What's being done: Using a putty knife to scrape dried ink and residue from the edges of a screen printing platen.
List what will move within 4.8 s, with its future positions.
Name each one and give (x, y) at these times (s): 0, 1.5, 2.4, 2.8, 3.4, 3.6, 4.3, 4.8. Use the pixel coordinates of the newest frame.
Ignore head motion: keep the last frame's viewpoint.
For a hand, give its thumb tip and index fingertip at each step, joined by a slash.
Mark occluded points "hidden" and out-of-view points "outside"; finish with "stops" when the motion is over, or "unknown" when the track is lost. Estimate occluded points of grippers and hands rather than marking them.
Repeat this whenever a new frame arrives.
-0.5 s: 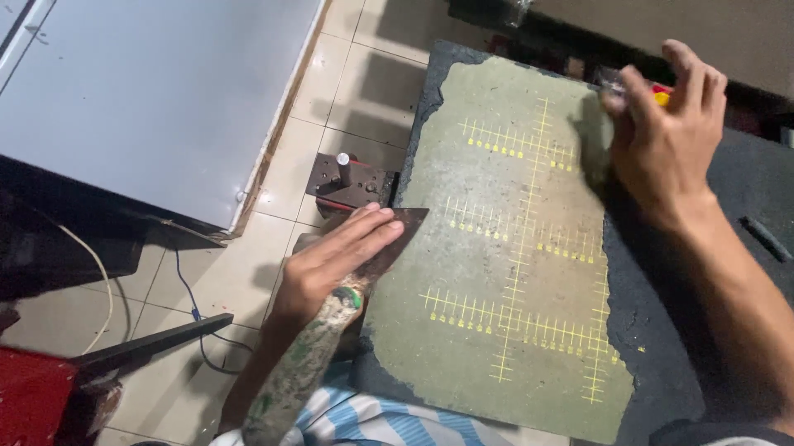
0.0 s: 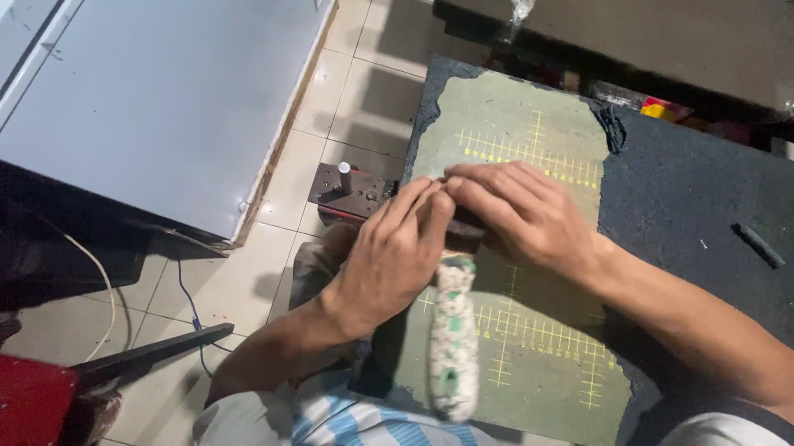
putty knife with paint-speckled white and green handle: (454, 297) (542, 160) (548, 148) (542, 146) (544, 145) (542, 147) (548, 150) (553, 139)
left hand: (450, 222)/(450, 198) (464, 97)/(430, 100) (451, 97)/(432, 110) (445, 94)/(432, 107) (446, 93)/(433, 104) (441, 91)/(430, 102) (448, 98)/(427, 108) (444, 93)/(424, 108)
right hand: (460, 213)/(454, 183) (477, 146)/(457, 129) (480, 143)/(458, 126) (471, 138)/(459, 121) (471, 138)/(456, 117) (483, 143)/(456, 118) (484, 140)/(463, 121) (469, 123)/(462, 110)

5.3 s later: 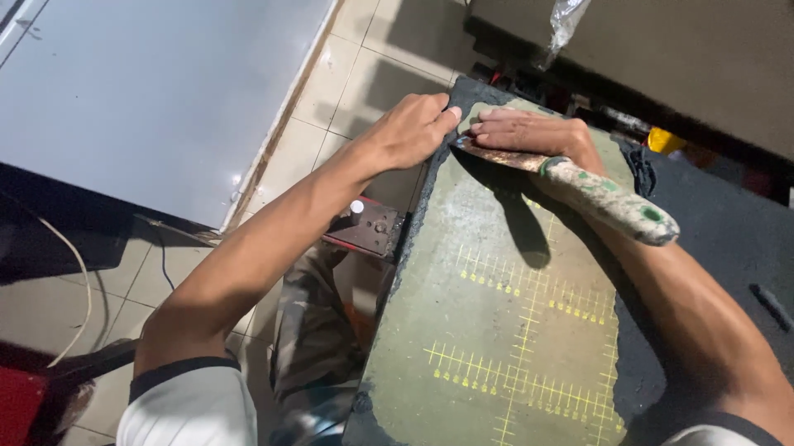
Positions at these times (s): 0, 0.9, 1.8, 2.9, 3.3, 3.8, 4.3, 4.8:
putty knife with paint-speckled white and green handle: (566, 176) (564, 181) (563, 181) (551, 184) (549, 182) (573, 181) (549, 179) (577, 188)
left hand: (456, 113)/(437, 131) (448, 107)/(437, 134) (458, 99)/(438, 134) (457, 146)/(441, 146) (454, 143)/(444, 147) (465, 105)/(440, 104) (483, 93)/(480, 95) (484, 89)/(481, 96)
right hand: (491, 156)/(477, 141) (505, 162)/(480, 146) (481, 155)/(475, 140) (508, 150)/(481, 129) (521, 149)/(487, 119) (535, 139)/(515, 124) (511, 158)/(499, 125) (523, 163)/(517, 129)

